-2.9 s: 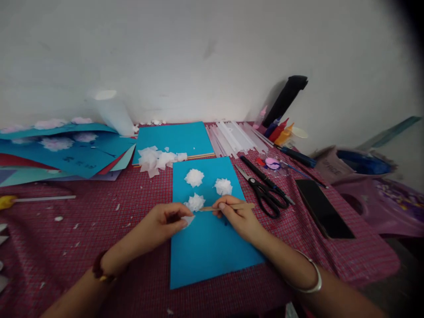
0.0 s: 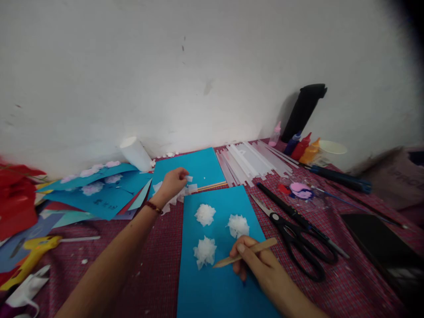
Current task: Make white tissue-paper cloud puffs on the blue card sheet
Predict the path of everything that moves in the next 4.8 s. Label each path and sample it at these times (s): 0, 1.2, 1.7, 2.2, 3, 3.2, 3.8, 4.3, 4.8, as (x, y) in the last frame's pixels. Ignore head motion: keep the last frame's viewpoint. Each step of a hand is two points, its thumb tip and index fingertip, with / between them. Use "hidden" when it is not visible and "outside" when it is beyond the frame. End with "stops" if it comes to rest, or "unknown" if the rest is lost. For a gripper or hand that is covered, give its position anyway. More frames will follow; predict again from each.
wooden stick tool: (245, 254) (233, 261) (238, 254) (239, 264) (243, 265) (246, 252) (247, 254) (249, 255) (249, 262)
small white tissue piece: (189, 178) (179, 258) (209, 263) (207, 265) hidden hidden hidden hidden hidden
left hand: (188, 180)/(190, 176) (178, 256)/(177, 261) (202, 265)/(201, 270) (201, 263)/(201, 269) (193, 248)/(198, 246) (193, 249)/(198, 248) (192, 188)/(192, 182) (192, 183)/(190, 185) (194, 182)/(192, 180)
right hand: (236, 242)/(233, 258) (223, 260)/(218, 269) (229, 251)/(223, 256) (229, 260)/(226, 273) (230, 257)/(226, 265) (238, 247)/(234, 258) (239, 239)/(235, 255) (242, 242)/(237, 256) (241, 248)/(237, 262)

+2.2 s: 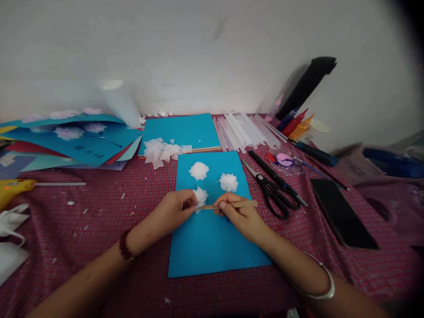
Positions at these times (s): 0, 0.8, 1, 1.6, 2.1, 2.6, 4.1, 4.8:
wooden stick tool: (228, 205) (231, 205) (235, 196) (237, 196) (239, 195) (239, 199) (223, 207) (224, 214)
small white tissue piece: hidden hidden hidden hidden hidden (187, 147) (186, 213) (196, 205)
left hand: (193, 207)/(192, 210) (186, 195)/(190, 195) (186, 196)/(190, 196) (185, 148)/(186, 143) (187, 143)/(184, 145) (189, 143)/(186, 142) (186, 208)/(189, 213) (190, 205)/(196, 200)
right hand: (220, 202)/(216, 211) (221, 200)/(216, 206) (230, 192)/(224, 201) (233, 184)/(226, 198) (236, 185)/(228, 198) (236, 187)/(227, 201) (218, 205)/(212, 206) (218, 211)/(210, 216)

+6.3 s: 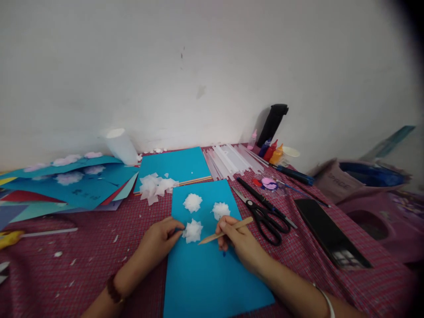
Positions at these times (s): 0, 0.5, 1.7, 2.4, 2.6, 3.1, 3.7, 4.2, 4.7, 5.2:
wooden stick tool: (226, 231) (225, 231) (227, 232) (230, 233) (229, 232) (223, 236) (215, 247) (224, 242) (222, 241) (220, 240)
small white tissue piece: hidden hidden hidden (136, 201) (146, 221) (164, 228) (167, 229) (169, 230) (173, 247) (193, 239)
left hand: (180, 231)/(183, 233) (183, 225)/(183, 230) (126, 200)/(127, 211) (144, 200)/(133, 207) (147, 224)/(142, 222) (168, 228)/(166, 229) (166, 232)/(162, 232) (169, 233)/(170, 224) (173, 246)/(172, 252) (185, 235)/(185, 238)
right hand: (220, 221)/(218, 234) (219, 221)/(217, 234) (219, 222)/(218, 236) (221, 224)/(220, 236) (221, 224)/(216, 234) (216, 231)/(209, 233) (208, 248)/(202, 251) (211, 241)/(206, 240) stops

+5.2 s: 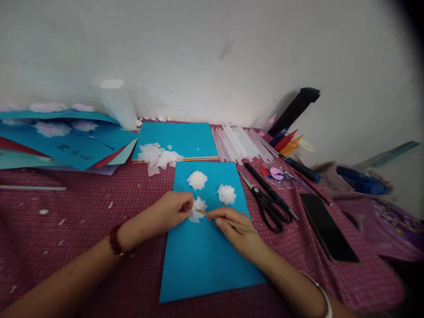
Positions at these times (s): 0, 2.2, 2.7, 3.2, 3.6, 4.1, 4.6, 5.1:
wooden stick tool: (225, 221) (231, 219) (229, 218) (228, 219) (229, 221) (238, 209) (229, 210) (224, 198)
small white tissue piece: hidden hidden hidden hidden (141, 160) (180, 207) (173, 202) (176, 203)
left hand: (187, 211)/(186, 213) (136, 161)/(133, 168) (121, 161)/(121, 160) unknown
right hand: (216, 220)/(209, 218) (223, 212)/(219, 222) (221, 212)/(217, 223) (218, 213)/(216, 225) (218, 214)/(217, 224) (227, 205)/(225, 214) (219, 205)/(218, 214) (214, 197)/(213, 202)

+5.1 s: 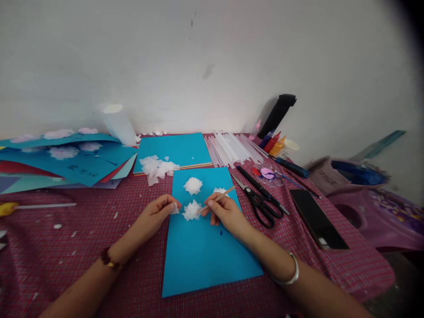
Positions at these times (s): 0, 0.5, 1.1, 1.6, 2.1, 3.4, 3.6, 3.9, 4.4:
wooden stick tool: (217, 200) (218, 199) (221, 206) (219, 208) (219, 213) (222, 209) (222, 209) (221, 209) (221, 220)
small white tissue piece: (174, 208) (195, 232) (195, 222) (196, 217) hidden hidden hidden hidden hidden
small white tissue piece: hidden hidden hidden hidden hidden hidden hidden (152, 156) (148, 171)
left hand: (176, 204)/(177, 210) (191, 232)/(193, 227) (193, 217)/(191, 215) (193, 213)/(193, 215) (188, 221)/(193, 214) (155, 151)/(153, 148) (155, 155)/(154, 152) (155, 151)/(154, 150) (146, 174)/(143, 176)
right hand: (207, 200)/(208, 205) (208, 201)/(208, 205) (211, 206)/(213, 210) (209, 209)/(208, 214) (209, 214)/(205, 221) (212, 206)/(213, 217) (212, 206)/(212, 218) (212, 207)/(212, 217) (212, 221)/(210, 226)

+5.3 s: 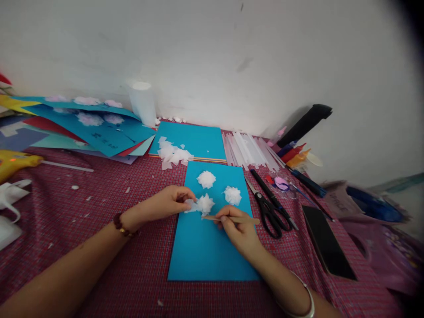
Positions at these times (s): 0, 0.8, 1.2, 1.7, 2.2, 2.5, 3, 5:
wooden stick tool: (231, 219) (243, 207) (245, 215) (238, 218) (238, 218) (238, 220) (232, 236) (282, 239)
small white tissue piece: (191, 206) (205, 210) (205, 221) (204, 216) (206, 213) (205, 213) hidden hidden
left hand: (191, 207)/(195, 206) (201, 208)/(200, 211) (202, 219)/(199, 222) (200, 210)/(200, 214) (202, 208)/(201, 211) (200, 207)/(201, 210) (197, 207)/(197, 208) (199, 236)/(204, 220)
right hand: (222, 217)/(217, 222) (235, 204)/(233, 207) (236, 212)/(232, 216) (230, 215)/(226, 219) (229, 214)/(224, 218) (228, 215)/(224, 219) (223, 227)/(214, 225) (282, 236)/(266, 231)

